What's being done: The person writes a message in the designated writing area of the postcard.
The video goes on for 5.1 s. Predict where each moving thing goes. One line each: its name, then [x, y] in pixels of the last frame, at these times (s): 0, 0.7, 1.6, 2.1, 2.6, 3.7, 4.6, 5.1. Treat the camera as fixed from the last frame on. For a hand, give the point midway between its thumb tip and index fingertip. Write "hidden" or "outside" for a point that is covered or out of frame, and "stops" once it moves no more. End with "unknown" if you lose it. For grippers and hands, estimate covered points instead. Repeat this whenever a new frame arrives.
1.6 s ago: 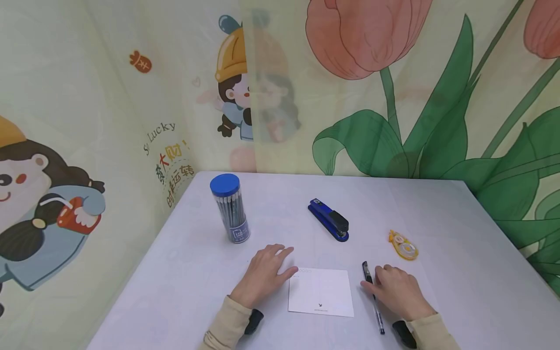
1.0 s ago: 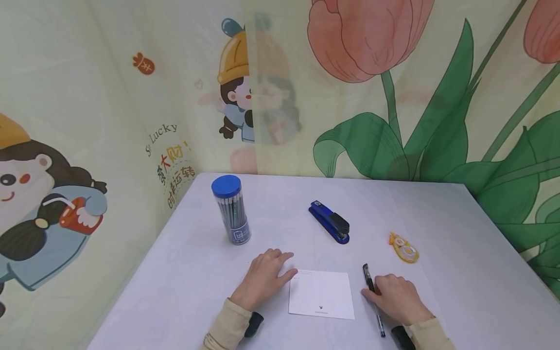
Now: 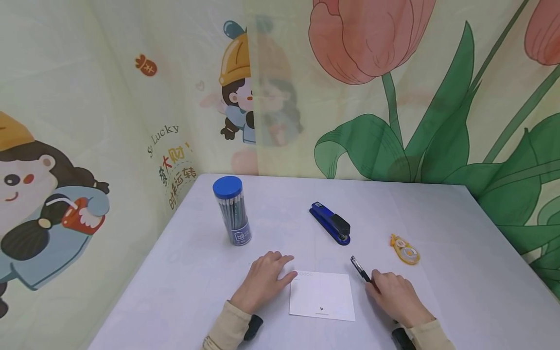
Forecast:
black gel pen: [373, 285] [358, 272] [341, 280] [338, 283] [335, 285] [334, 281] [338, 278] [343, 283]
clear pen cap with black clip: [356, 263] [335, 264] [317, 277] [315, 281] [313, 284] [302, 281] [305, 280] [309, 283]
left hand: [293, 267] [299, 268] [315, 281] [316, 285] [317, 287] [306, 284] [310, 284] [314, 287]
right hand: [370, 289] [356, 277] [341, 286] [336, 288] [335, 290] [340, 283] [342, 279] [333, 280]

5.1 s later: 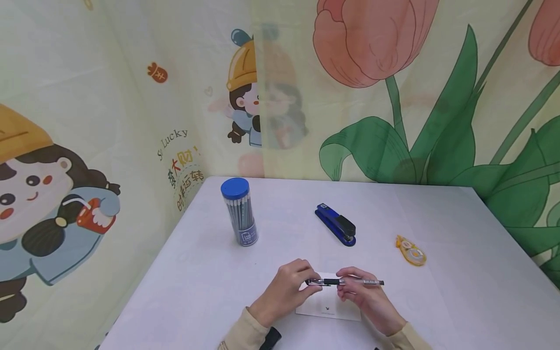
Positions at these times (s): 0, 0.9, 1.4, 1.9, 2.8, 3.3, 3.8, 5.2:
black gel pen: [349, 282] [350, 286] [354, 285] [365, 283] [371, 283] [370, 282] hidden [371, 281]
clear pen cap with black clip: [315, 282] [316, 285] [315, 283] [294, 271] [269, 262] [266, 262] [267, 263] [263, 266]
left hand: [320, 286] [322, 289] [319, 287] [298, 274] [266, 266] [261, 267] [261, 267] [299, 292]
right hand: [339, 279] [333, 284] [338, 283] [351, 281] stops

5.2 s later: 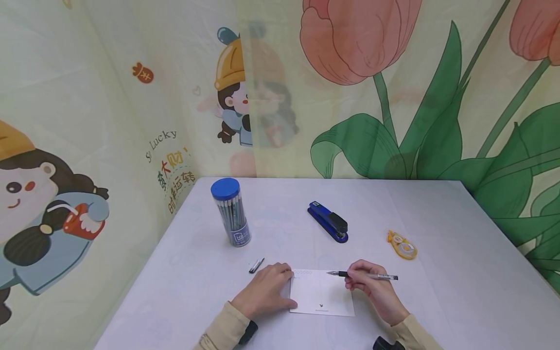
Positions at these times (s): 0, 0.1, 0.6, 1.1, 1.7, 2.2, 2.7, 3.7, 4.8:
black gel pen: [362, 276] [362, 275] [361, 274] [353, 269] [345, 268] [339, 267] [333, 270] stops
white postcard: [321, 293] [321, 293] [326, 292] [332, 290] stops
left hand: [292, 290] [293, 291] [297, 292] [303, 290] [306, 290] stops
right hand: [346, 272] [346, 272] [342, 270] [333, 267] [321, 271] [318, 273] [314, 276] stops

